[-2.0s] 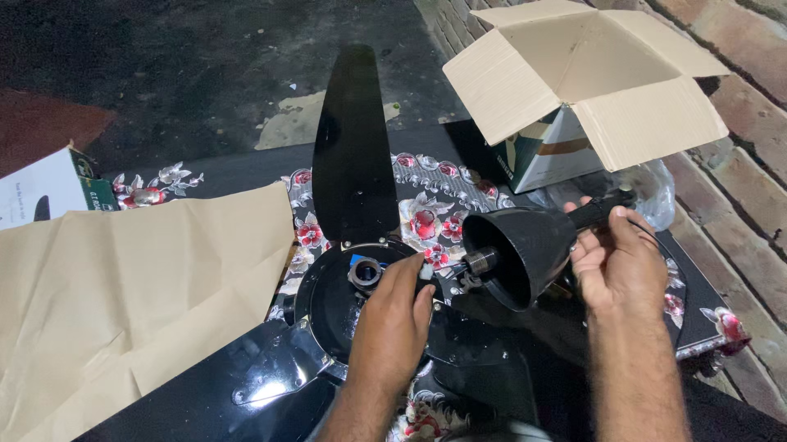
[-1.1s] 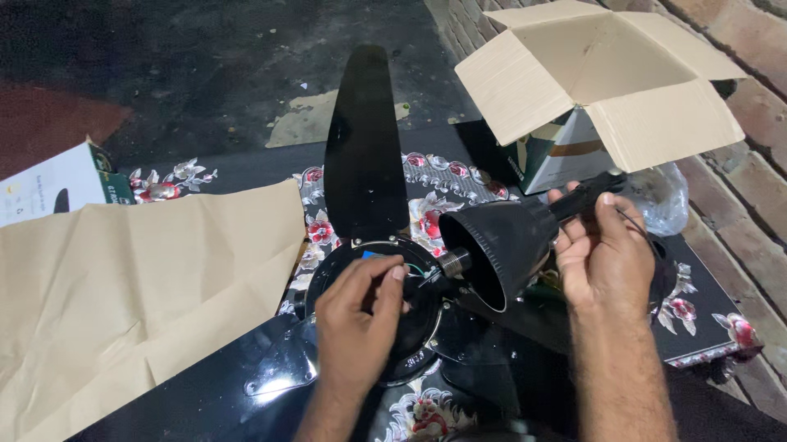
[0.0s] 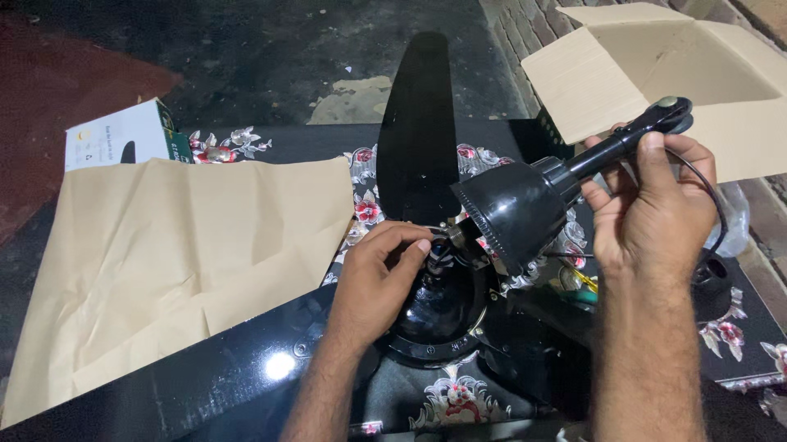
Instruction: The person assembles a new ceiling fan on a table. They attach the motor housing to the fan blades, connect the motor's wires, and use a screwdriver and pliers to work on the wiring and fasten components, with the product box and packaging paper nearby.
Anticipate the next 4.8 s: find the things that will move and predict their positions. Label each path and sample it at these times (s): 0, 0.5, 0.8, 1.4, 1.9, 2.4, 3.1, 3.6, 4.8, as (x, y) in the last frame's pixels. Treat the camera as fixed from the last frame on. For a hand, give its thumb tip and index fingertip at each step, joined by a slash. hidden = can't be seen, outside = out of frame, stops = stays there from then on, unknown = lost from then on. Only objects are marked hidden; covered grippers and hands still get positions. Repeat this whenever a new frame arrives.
black fan downrod with canopy cup: (541, 192) (537, 193) (535, 192) (539, 192) (545, 194) (560, 219) (538, 246) (543, 250) (522, 224)
fan wires with white connector: (437, 231) (433, 231) (433, 230) (436, 231) (440, 233) (462, 250) (480, 264) (480, 262) (455, 265)
left hand: (425, 246)/(430, 240) (425, 250)/(430, 244) (430, 254)/(433, 245) (443, 256)/(442, 245) (447, 253)/(445, 244) (438, 243)/(436, 247) (474, 283)/(491, 286) (474, 270)/(482, 268) (450, 279)/(461, 281)
right hand: (655, 135)/(671, 135) (649, 135)/(664, 135) (648, 132)/(662, 134) (668, 127)/(691, 126) (671, 141)/(687, 142) (653, 187)/(651, 187) (609, 209)/(604, 206) (613, 217)/(608, 214) (609, 189)/(610, 188)

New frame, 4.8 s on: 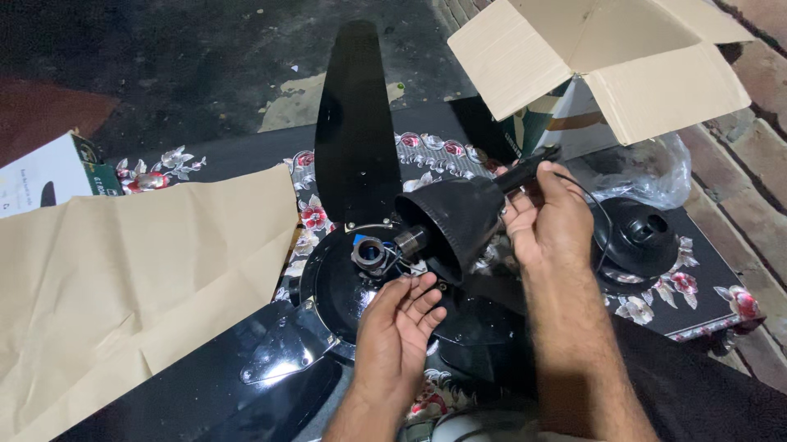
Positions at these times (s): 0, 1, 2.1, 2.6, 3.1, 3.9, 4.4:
black fan downrod with canopy cup: (470, 214) (443, 221) (515, 235) (508, 253) (487, 243) (501, 243) (475, 249)
yellow tester screwdriver: (521, 261) (521, 261) (521, 261) (521, 261) (521, 261) (539, 257) (548, 256)
fan wires with white connector: (403, 266) (420, 269) (427, 255) (427, 255) (425, 261) stops
left hand: (402, 281)/(413, 280) (390, 291)/(405, 292) (425, 269)/(433, 265) (435, 269)/(443, 265) (430, 266)/(432, 267) (428, 267)/(434, 257) (418, 269)/(435, 259)
right hand: (546, 168)/(547, 167) (545, 173)/(546, 171) (570, 198)/(567, 198) (535, 205)/(524, 211) (507, 209)/(503, 213) (511, 222)/(499, 223) (551, 270)/(554, 259)

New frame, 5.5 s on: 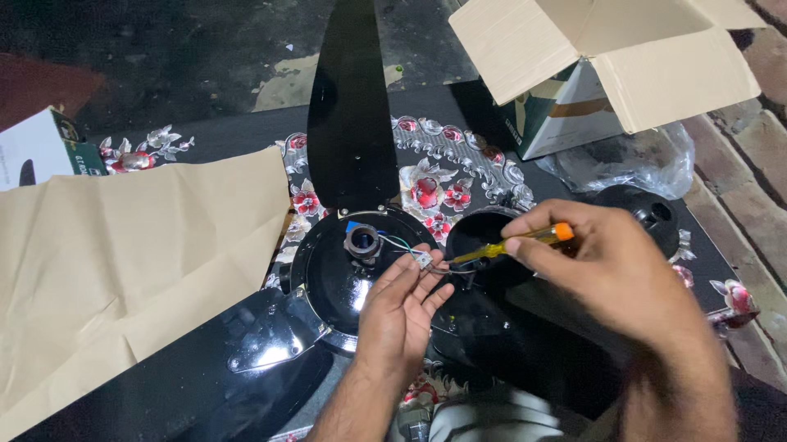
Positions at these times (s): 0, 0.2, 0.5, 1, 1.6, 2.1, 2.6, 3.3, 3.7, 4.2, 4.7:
yellow tester screwdriver: (507, 246) (492, 244) (489, 243) (484, 241) (476, 255) (486, 247) (479, 253) (479, 251) (481, 252) (488, 238) (485, 244)
right hand: (515, 251)/(508, 241) (499, 253)/(491, 239) (494, 250)/(490, 235) (487, 249)/(484, 236) (476, 241)/(507, 271) (482, 257)/(486, 239) (487, 239)/(504, 249) (492, 246)/(501, 247) (505, 251)/(524, 274) (500, 249)/(494, 226) (498, 260)/(492, 241)

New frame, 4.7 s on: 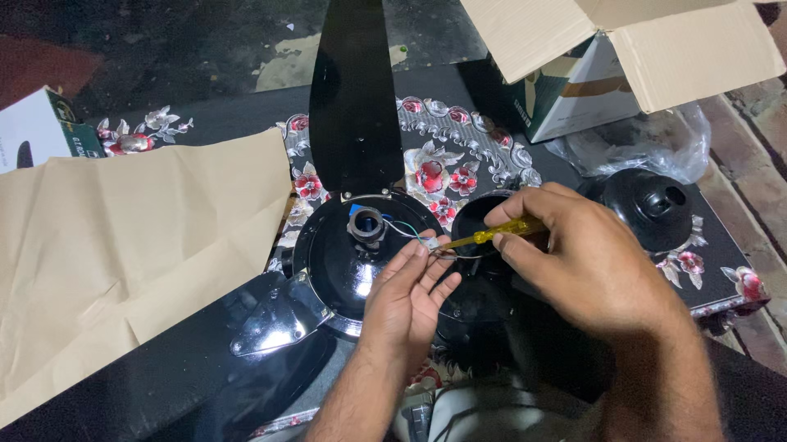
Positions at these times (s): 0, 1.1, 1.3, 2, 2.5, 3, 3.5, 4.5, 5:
right hand: (507, 249)/(500, 229) (503, 246)/(501, 225) (498, 240)/(512, 213) (505, 215)/(519, 233) (514, 229)/(501, 214) (511, 219)/(513, 229) (511, 217)/(532, 243) (514, 231)/(532, 256) (513, 244)/(505, 227)

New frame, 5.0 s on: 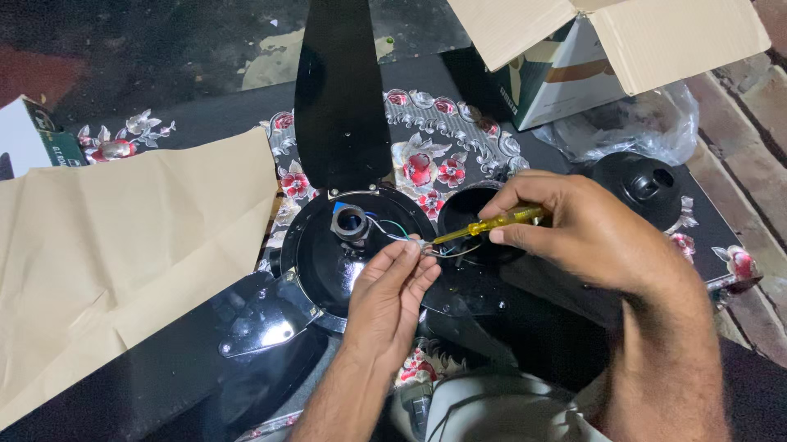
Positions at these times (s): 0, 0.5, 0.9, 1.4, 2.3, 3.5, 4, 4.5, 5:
black fan downrod with canopy cup: (470, 214) (470, 214) (470, 214) (470, 214) (470, 214) (470, 214) (477, 223) (470, 205) (492, 170)
yellow tester screwdriver: (487, 225) (502, 227) (461, 210) (446, 228) (467, 214) (558, 188) (544, 182) (527, 175) (555, 155)
fan wires with white connector: (422, 246) (417, 239) (414, 232) (411, 231) (411, 230) (414, 230) (415, 232) (410, 234) (417, 231)
left hand: (410, 248)/(417, 244) (404, 245)/(419, 237) (402, 238)/(412, 228) (399, 236)/(411, 229) (399, 235)/(415, 230) (436, 243)/(447, 238) (462, 261)/(460, 239) (453, 261)/(462, 248) (379, 255)/(387, 240)
right hand: (494, 237)/(487, 220) (526, 246)/(520, 239) (443, 247)/(450, 232) (432, 250)/(439, 246) (450, 235)/(446, 234) (547, 212)/(541, 209) (499, 176)/(481, 200) (505, 167)/(494, 173) (513, 154)/(511, 164)

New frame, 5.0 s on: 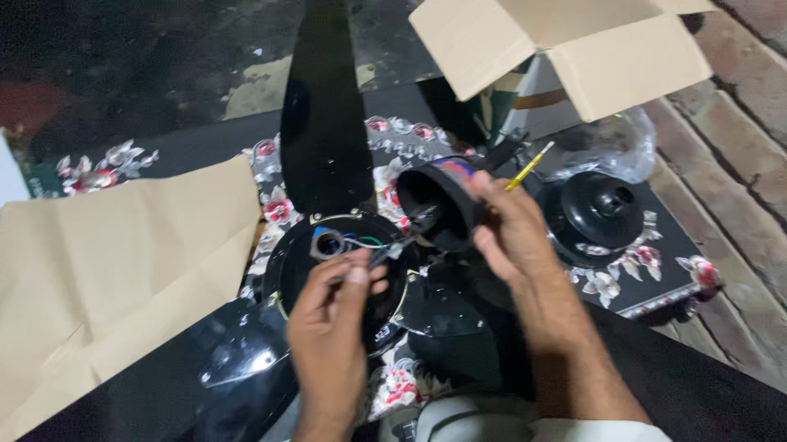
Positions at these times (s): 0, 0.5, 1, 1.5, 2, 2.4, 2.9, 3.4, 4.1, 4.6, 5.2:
black fan downrod with canopy cup: (453, 194) (385, 206) (338, 211) hidden hidden hidden hidden hidden hidden hidden (246, 228)
yellow tester screwdriver: (521, 174) (522, 166) (562, 144) (540, 140) (536, 138) (531, 140) (526, 140) (528, 143) (529, 144) (519, 148) (512, 158)
fan wires with white connector: (393, 249) (362, 242) (354, 242) (358, 245) (349, 240) (343, 238) (343, 238) (344, 237) (344, 237) (353, 243) (362, 245)
left hand: (357, 273)/(364, 259) (310, 267)/(307, 256) (298, 264)/(311, 256) (323, 287)/(324, 269) (316, 251)/(322, 240) (298, 230)/(307, 216) (294, 230)/(306, 221) (294, 238)/(302, 223) (307, 250)/(303, 230) (329, 255)/(324, 246) (326, 283)/(320, 276)
right hand: (482, 174)/(482, 183) (474, 167)/(488, 160) (493, 150)/(528, 133) (471, 144)/(507, 132) (479, 134)/(501, 135) (474, 133)/(487, 124) (467, 137)/(484, 127) (459, 145)/(498, 132) (453, 151)/(500, 133) (438, 158)/(490, 136) (449, 152)/(489, 142)

